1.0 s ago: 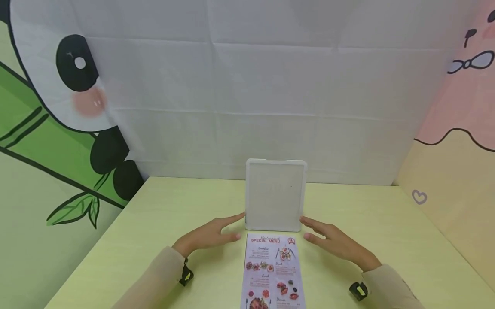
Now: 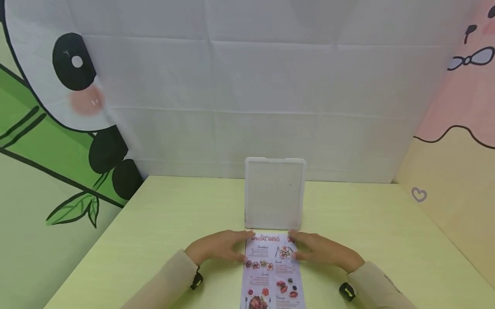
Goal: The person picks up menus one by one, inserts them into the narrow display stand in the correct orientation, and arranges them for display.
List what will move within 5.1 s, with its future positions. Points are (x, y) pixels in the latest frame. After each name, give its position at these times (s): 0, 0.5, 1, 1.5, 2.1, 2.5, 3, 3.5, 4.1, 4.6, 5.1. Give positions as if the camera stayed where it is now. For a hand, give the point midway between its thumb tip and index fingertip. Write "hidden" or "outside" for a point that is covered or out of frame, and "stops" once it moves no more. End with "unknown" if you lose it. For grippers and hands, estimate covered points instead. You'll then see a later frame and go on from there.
printed special menu sheet: (272, 272) (270, 273) (267, 278) (271, 276) (271, 275) (271, 273) (272, 265) (270, 262) (277, 239) (283, 223) (282, 211)
left hand: (245, 245) (244, 248) (242, 251) (248, 248) (244, 256) (243, 256) (243, 251) (243, 248) (252, 226) (258, 208) (255, 200)
right hand: (282, 242) (281, 248) (279, 252) (279, 251) (279, 256) (280, 257) (278, 248) (276, 246) (283, 227) (290, 218) (290, 207)

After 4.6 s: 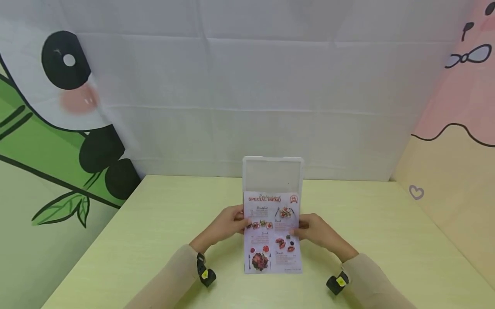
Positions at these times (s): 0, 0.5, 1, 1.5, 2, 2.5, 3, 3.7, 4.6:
printed special menu sheet: (272, 232) (271, 220) (269, 210) (268, 199) (271, 182) (271, 166) (271, 154) (270, 139) (266, 130)
left hand: (247, 215) (244, 207) (242, 202) (239, 190) (242, 174) (242, 157) (241, 150) (239, 138) (237, 130)
right hand: (281, 227) (281, 216) (281, 211) (278, 203) (279, 188) (280, 172) (281, 161) (282, 145) (281, 132)

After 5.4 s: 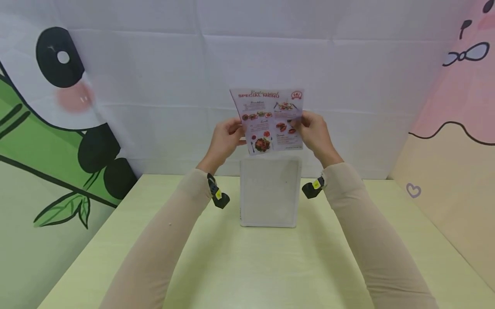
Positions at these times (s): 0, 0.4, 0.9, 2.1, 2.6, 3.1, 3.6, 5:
printed special menu sheet: (271, 121) (269, 121) (267, 121) (266, 128) (267, 132) (269, 135) (271, 138) (270, 143)
left hand: (242, 126) (240, 126) (239, 129) (237, 135) (238, 138) (240, 140) stops
right hand: (283, 121) (281, 120) (280, 125) (277, 130) (278, 134) (279, 138) (280, 140) (280, 146)

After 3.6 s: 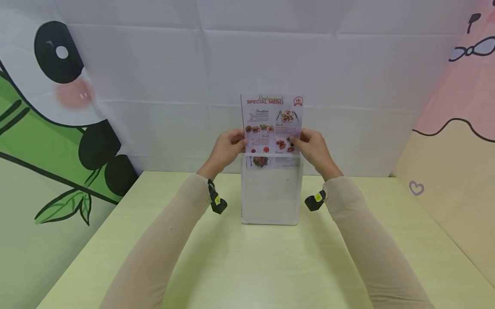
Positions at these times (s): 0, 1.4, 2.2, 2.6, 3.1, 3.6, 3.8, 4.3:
printed special menu sheet: (273, 135) (272, 140) (273, 143) (273, 145) (273, 146) (273, 147) (274, 148) (273, 152)

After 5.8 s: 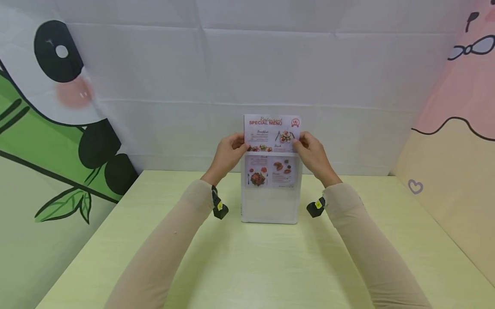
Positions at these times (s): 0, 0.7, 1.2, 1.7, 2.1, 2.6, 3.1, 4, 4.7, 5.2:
printed special menu sheet: (272, 154) (272, 156) (271, 157) (272, 159) (271, 162) (272, 162) (271, 165) (270, 167) stops

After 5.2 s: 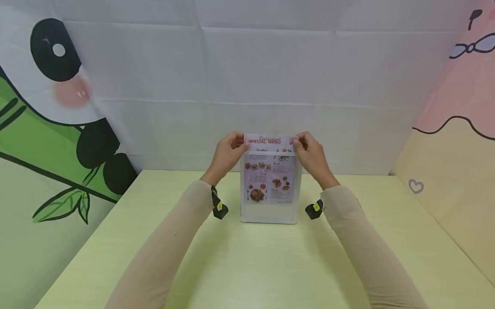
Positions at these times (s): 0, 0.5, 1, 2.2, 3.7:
printed special menu sheet: (270, 171) (270, 171) (270, 171) (270, 179) (269, 187)
right hand: (286, 141) (286, 137) (287, 138) (285, 144) (286, 152)

